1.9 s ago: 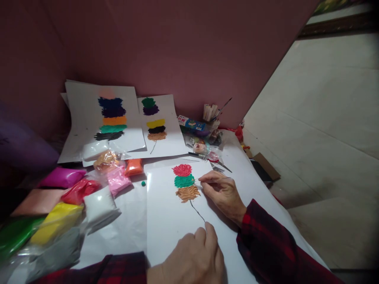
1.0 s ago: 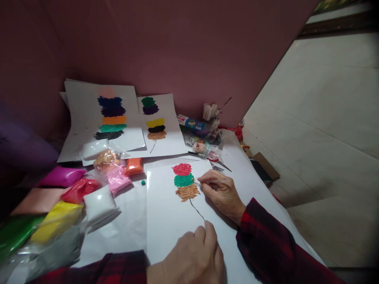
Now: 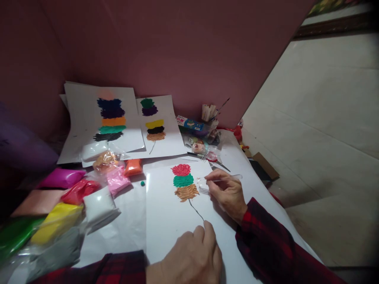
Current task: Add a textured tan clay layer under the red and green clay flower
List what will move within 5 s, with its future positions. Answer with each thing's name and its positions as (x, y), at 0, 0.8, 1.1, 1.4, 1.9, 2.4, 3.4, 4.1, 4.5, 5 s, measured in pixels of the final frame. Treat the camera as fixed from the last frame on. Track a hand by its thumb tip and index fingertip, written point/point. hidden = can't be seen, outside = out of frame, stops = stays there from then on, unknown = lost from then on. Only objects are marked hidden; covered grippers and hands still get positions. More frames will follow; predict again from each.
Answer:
clear plastic fork: (216, 181) (211, 188) (209, 189) (208, 189) (210, 188) (213, 186) (210, 187) (215, 184) (213, 185) (211, 188)
left hand: (210, 251)/(210, 244) (210, 253)/(211, 251) (210, 253)/(211, 249) (208, 250)/(210, 250) (210, 253)/(209, 249) (210, 253)/(209, 247) (211, 253)/(209, 248) (211, 253)/(208, 247) (211, 254)/(209, 252) (210, 251)/(209, 247)
right hand: (208, 182)/(205, 183) (206, 191)/(203, 192) (204, 193)/(201, 195) (204, 194)/(200, 195) (207, 193)/(203, 194) (209, 189)/(207, 189) (207, 191)/(203, 192) (210, 189)/(208, 189) (209, 190)/(206, 190) (206, 193)/(202, 194)

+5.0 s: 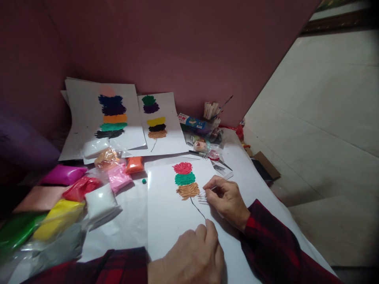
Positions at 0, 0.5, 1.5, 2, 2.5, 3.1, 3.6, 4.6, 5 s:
clear plastic fork: (213, 187) (215, 184) (210, 187) (213, 186) (218, 182) (200, 184) (197, 184) (195, 186) (198, 182)
right hand: (208, 192)/(204, 192) (210, 188)/(207, 188) (205, 192)/(202, 192) (210, 191)/(206, 192) (209, 185)/(208, 186) (195, 185)/(193, 186) (192, 185)/(189, 188) (186, 187)/(188, 187) (188, 185)/(191, 183)

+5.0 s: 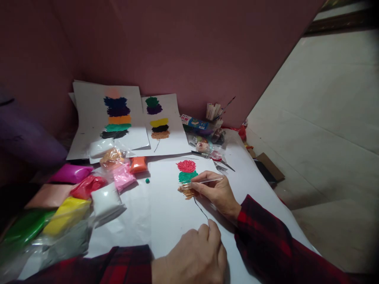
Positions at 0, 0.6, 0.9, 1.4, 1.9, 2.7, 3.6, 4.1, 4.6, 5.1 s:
clear plastic fork: (200, 182) (203, 178) (209, 172) (221, 181) (225, 187) (219, 185) (198, 188) (194, 189) (193, 190) (197, 191)
left hand: (217, 252)/(215, 250) (216, 251)/(215, 248) (216, 252)/(215, 247) (186, 184)/(197, 189) (189, 178)/(186, 190) (179, 172)/(174, 183) (174, 175)/(175, 181) (176, 176)/(171, 182) stops
right hand: (191, 185)/(193, 183) (196, 180)/(198, 179) (209, 172)/(208, 170) (215, 182)/(214, 181) (215, 188)/(216, 189) (208, 186)/(209, 188) (194, 188)/(192, 191) stops

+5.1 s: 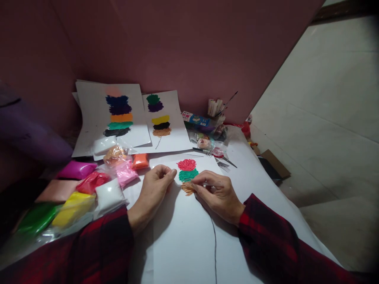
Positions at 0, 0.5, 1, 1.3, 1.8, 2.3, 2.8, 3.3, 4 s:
clear plastic fork: (198, 186) (194, 186) (201, 187) (204, 185) (196, 183) (175, 171) (179, 179) (182, 181) (184, 182)
left hand: (177, 170)/(172, 178) (177, 169)/(172, 179) (177, 169)/(171, 179) (178, 170)/(172, 179) (186, 177)/(189, 180) (187, 183)/(188, 184) (188, 182)/(185, 187) (190, 181)/(188, 187) (192, 183)/(190, 191)
right hand: (193, 186)/(191, 188) (194, 187)/(190, 189) (198, 187)/(196, 190) (200, 185)/(200, 187) (200, 183)/(201, 189) (208, 186)/(203, 177) (208, 168)/(204, 175) stops

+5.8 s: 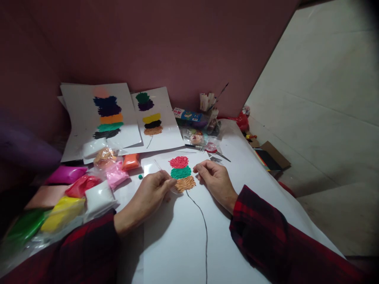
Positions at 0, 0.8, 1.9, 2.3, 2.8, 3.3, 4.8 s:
clear plastic fork: (168, 177) (159, 175) (168, 178) (167, 178) (164, 179) (153, 174) (152, 186)
left hand: (176, 179)/(172, 190) (171, 174)/(167, 186) (176, 179)/(172, 191) (176, 179)/(171, 192) (175, 179)/(170, 191) (159, 168)/(157, 176) (147, 162)/(151, 170)
right hand: (197, 165)/(196, 173) (197, 166)/(195, 172) (197, 165)/(195, 172) (197, 166)/(195, 172) (197, 165)/(195, 172) (198, 166)/(196, 172) (177, 192)/(175, 196)

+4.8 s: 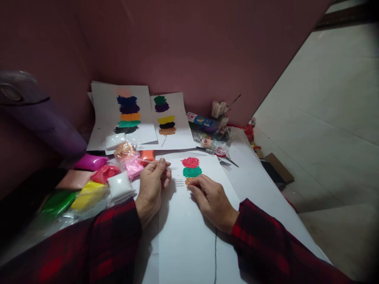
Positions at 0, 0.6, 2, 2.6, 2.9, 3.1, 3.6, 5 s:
clear plastic fork: (170, 180) (179, 183) hidden (170, 173) (173, 173) (172, 173) (167, 169) (167, 169)
left hand: (167, 158)/(169, 166) (173, 164)/(180, 171) (204, 191)/(201, 206) (176, 162)/(175, 169) (178, 166)/(178, 163) (177, 163)/(178, 166) (174, 163)/(172, 164) (175, 164)/(173, 165)
right hand: (192, 188)/(189, 192) (193, 187)/(188, 186) (201, 175)/(191, 182) (225, 161)/(217, 165) (225, 161)/(216, 165) (224, 160)/(216, 165) (223, 162)/(215, 165) (229, 157)/(220, 163)

